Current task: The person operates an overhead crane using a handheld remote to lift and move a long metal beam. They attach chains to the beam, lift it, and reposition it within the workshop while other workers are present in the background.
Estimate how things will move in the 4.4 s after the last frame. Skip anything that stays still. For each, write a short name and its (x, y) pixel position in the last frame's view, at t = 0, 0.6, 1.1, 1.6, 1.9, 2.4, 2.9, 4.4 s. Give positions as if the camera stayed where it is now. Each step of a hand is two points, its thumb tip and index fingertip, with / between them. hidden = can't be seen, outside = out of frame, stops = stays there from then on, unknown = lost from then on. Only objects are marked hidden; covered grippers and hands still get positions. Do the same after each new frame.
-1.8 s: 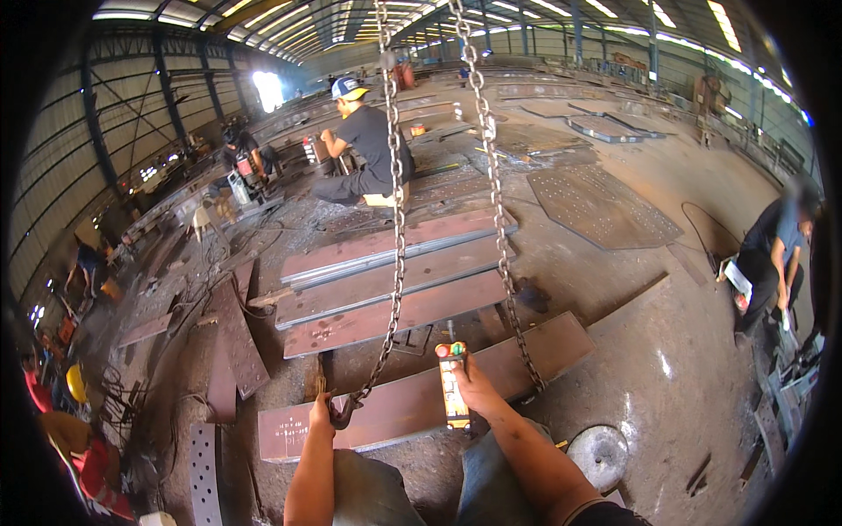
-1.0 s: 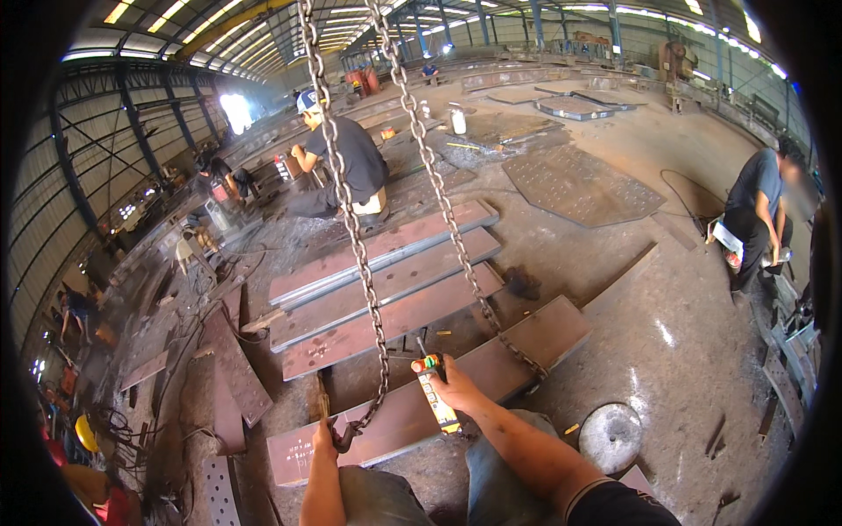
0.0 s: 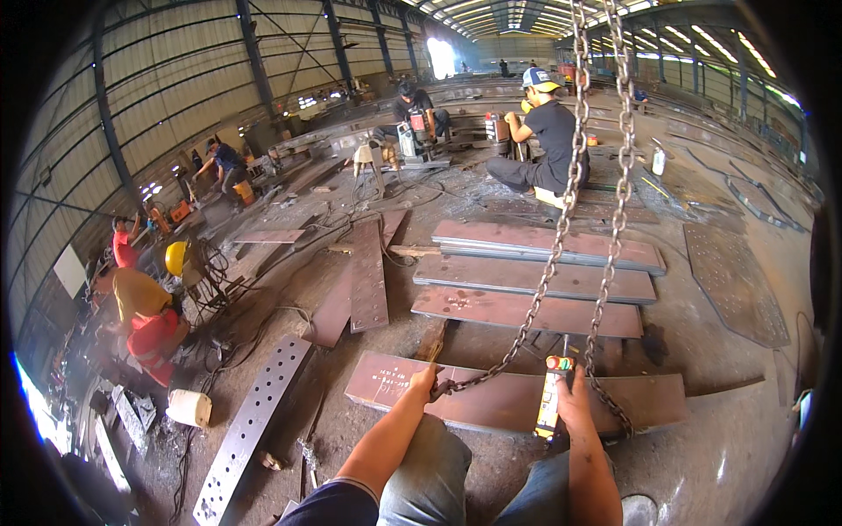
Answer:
steel lifting chain with hook: (559, 237) (561, 241) (559, 243) (563, 246) (566, 245) (575, 250) (579, 260) (454, 287)
left hand: (438, 367)/(436, 376) (439, 363)/(437, 376) (438, 365)/(435, 377) (438, 361)/(440, 373) (439, 361)/(439, 374) (439, 361)/(439, 372) (439, 362)/(438, 372) (327, 381)/(330, 390)
right hand: (558, 378)/(573, 363) (560, 380)/(575, 364) (559, 379)/(576, 364) (561, 382)/(576, 367) (561, 382)/(575, 366) (562, 382)/(574, 367) (562, 382)/(576, 366) (544, 398)/(552, 377)

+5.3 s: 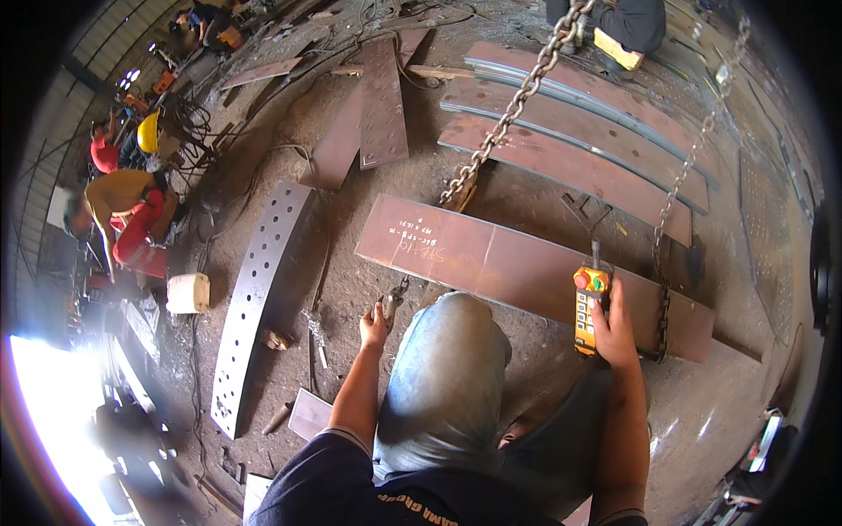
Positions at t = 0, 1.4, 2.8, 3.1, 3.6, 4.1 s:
orange crane remote control: (588, 310) (659, 321) (623, 340) (615, 336) (618, 337) (608, 335)
steel lifting chain with hook: (493, 138) (494, 30) (495, 141) (506, 148) (529, 148) (444, 152)
left hand: (380, 301)/(384, 317) (411, 303)/(399, 300) (456, 243)/(454, 228) (458, 236)/(455, 222) (529, 177)/(515, 151) (426, 178)/(432, 180)
right hand: (596, 303)/(612, 273) (653, 337)/(653, 309) (628, 332)/(644, 300) (620, 328)/(634, 298) (620, 332)/(637, 304) (611, 332)/(627, 300)

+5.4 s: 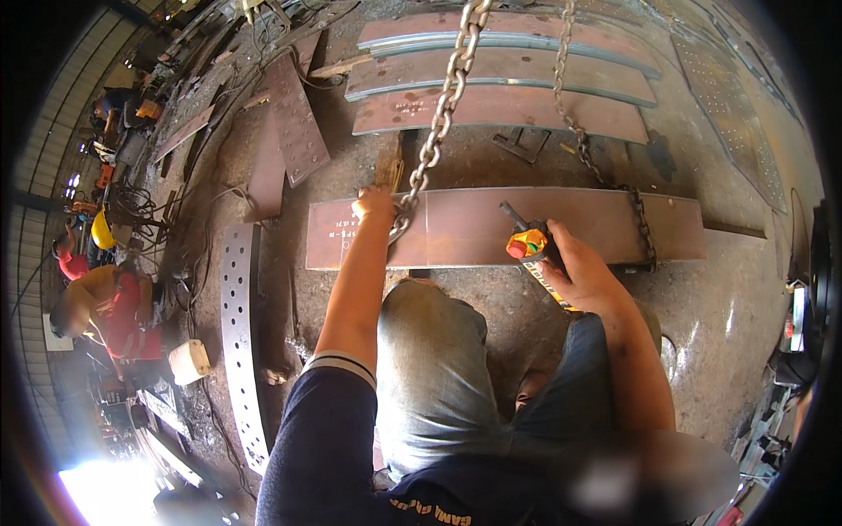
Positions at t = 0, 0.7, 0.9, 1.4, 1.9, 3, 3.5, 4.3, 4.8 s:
orange crane remote control: (539, 263) (528, 245) (526, 244) (546, 263) (540, 266) (493, 211) (443, 225) (496, 214) (470, 219)
steel lifting chain with hook: (434, 142) (306, 101) (338, 97) (481, 147) (453, 125) (469, 111) stops
steel lifting chain with hook: (579, 138) (579, 138) (579, 138) (579, 138) (579, 138) (579, 138) (567, 135) (588, 158) (603, 126)
left hand: (384, 206)/(380, 195) (366, 232)/(359, 209) (371, 223)/(368, 207) (360, 225)/(352, 221) (378, 215)/(372, 199) (486, 168)/(463, 170) (437, 183)/(425, 190) (495, 173)/(479, 177) (466, 168)/(467, 180)
right hand: (543, 266)/(552, 223) (528, 264)/(531, 231) (528, 257)/(535, 228) (546, 260)/(555, 218) (540, 260)/(549, 217) (660, 278)/(657, 281) (630, 262)/(638, 256) (718, 225)/(723, 224) (675, 312)/(680, 310)

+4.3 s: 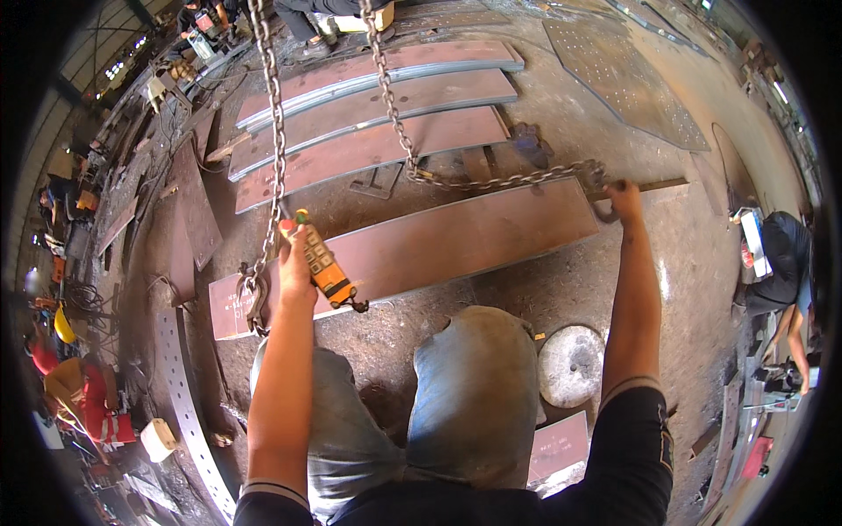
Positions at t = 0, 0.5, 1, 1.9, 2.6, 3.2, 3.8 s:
orange crane remote control: (320, 263) (289, 274) (321, 262) (302, 262) (284, 269) (272, 270) (277, 266)
steel lifting chain with hook: (428, 178) (432, 141) (467, 142) (515, 153) (526, 142) (564, 294) (573, 298)
left hand: (303, 228)/(302, 233) (269, 234)/(283, 241) (300, 224)/(310, 231) (284, 224)/(292, 228) (257, 235)/(274, 238) (250, 237)/(269, 243) (261, 228)/(278, 237)
right hand: (605, 190)/(613, 187) (590, 295)/(596, 291) (546, 306)/(555, 299) (556, 327)/(563, 319) (521, 346)/(532, 342) (590, 405)/(602, 397) (613, 396)/(621, 388)

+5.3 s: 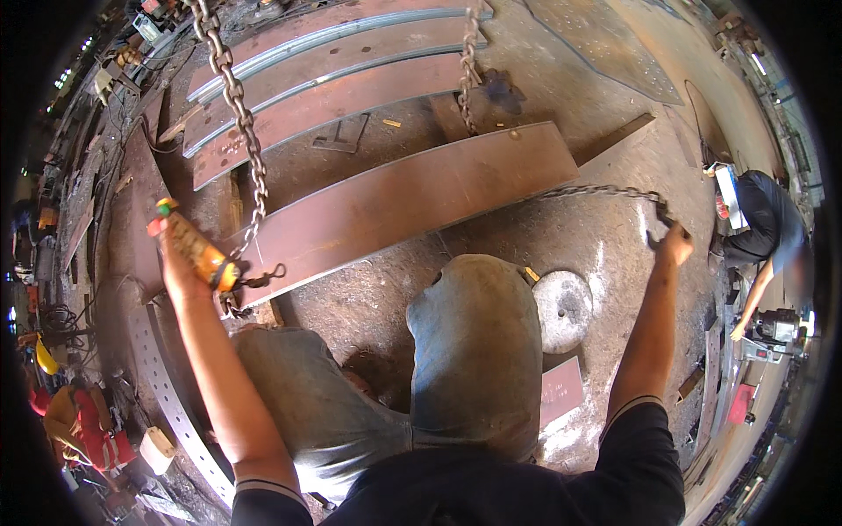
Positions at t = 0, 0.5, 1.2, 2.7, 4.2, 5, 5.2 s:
orange crane remote control: (197, 250) (175, 282) (160, 298) (169, 313) (164, 328) (161, 336) (155, 382)
steel lifting chain with hook: (566, 192) (563, 220) (571, 169) (461, 108) (426, 84) (430, 7) outside
left hand: (164, 228)/(179, 221) (144, 271)/(156, 259) (135, 284)/(146, 272) (135, 291)/(150, 284) (130, 304)/(144, 298) (126, 315)/(142, 308) (118, 362)/(134, 354)
right hand: (673, 220)/(672, 227) (640, 292)/(640, 295) (598, 116)/(596, 111) (508, 156)/(510, 147) (421, 125)/(427, 118) (400, 44)/(397, 40) (377, 24)/(379, 20)

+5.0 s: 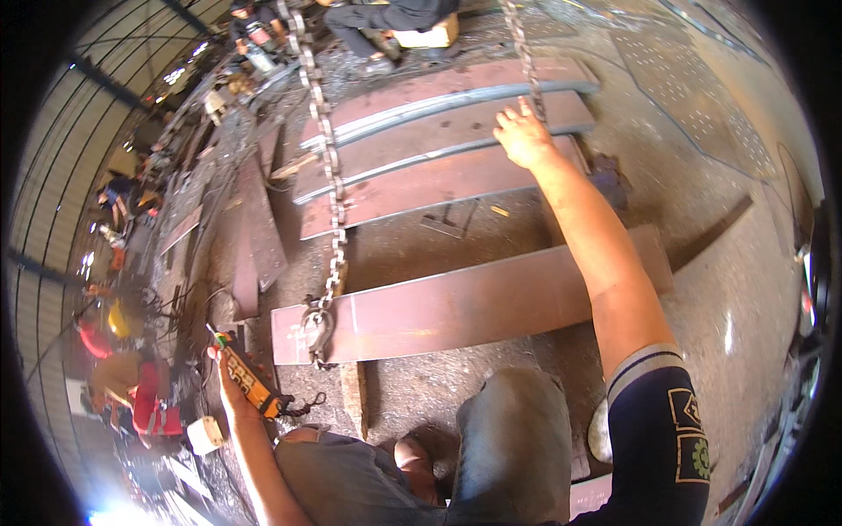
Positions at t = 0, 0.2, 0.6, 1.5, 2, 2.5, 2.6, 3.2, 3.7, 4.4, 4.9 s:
orange crane remote control: (247, 379) (233, 413) (231, 434) (254, 376) (309, 345) (284, 350) (282, 350) (288, 345) (281, 352) stops
steel lifting chain with hook: (535, 95) (518, 66) (573, 204) (694, 267) (705, 267) (686, 227) (682, 238) (663, 261) (652, 230) (633, 207) (637, 191)
left hand: (218, 355)/(235, 350) (203, 389)/(218, 385) (194, 416)/(206, 407) (225, 347)/(239, 342) (280, 313)/(303, 314) (259, 323)/(280, 324) (259, 321)/(279, 322) (263, 315)/(282, 318) (256, 322)/(275, 323) stops
right hand: (506, 137)/(504, 130) (483, 110)/(485, 104) (569, 95)/(571, 84) (692, 278)/(711, 271) (642, 305)/(659, 295) (632, 258)/(637, 241) (638, 261)/(638, 245) (597, 267)/(621, 260) (602, 271)/(615, 269) (598, 269)/(613, 260) (606, 254)/(613, 253)

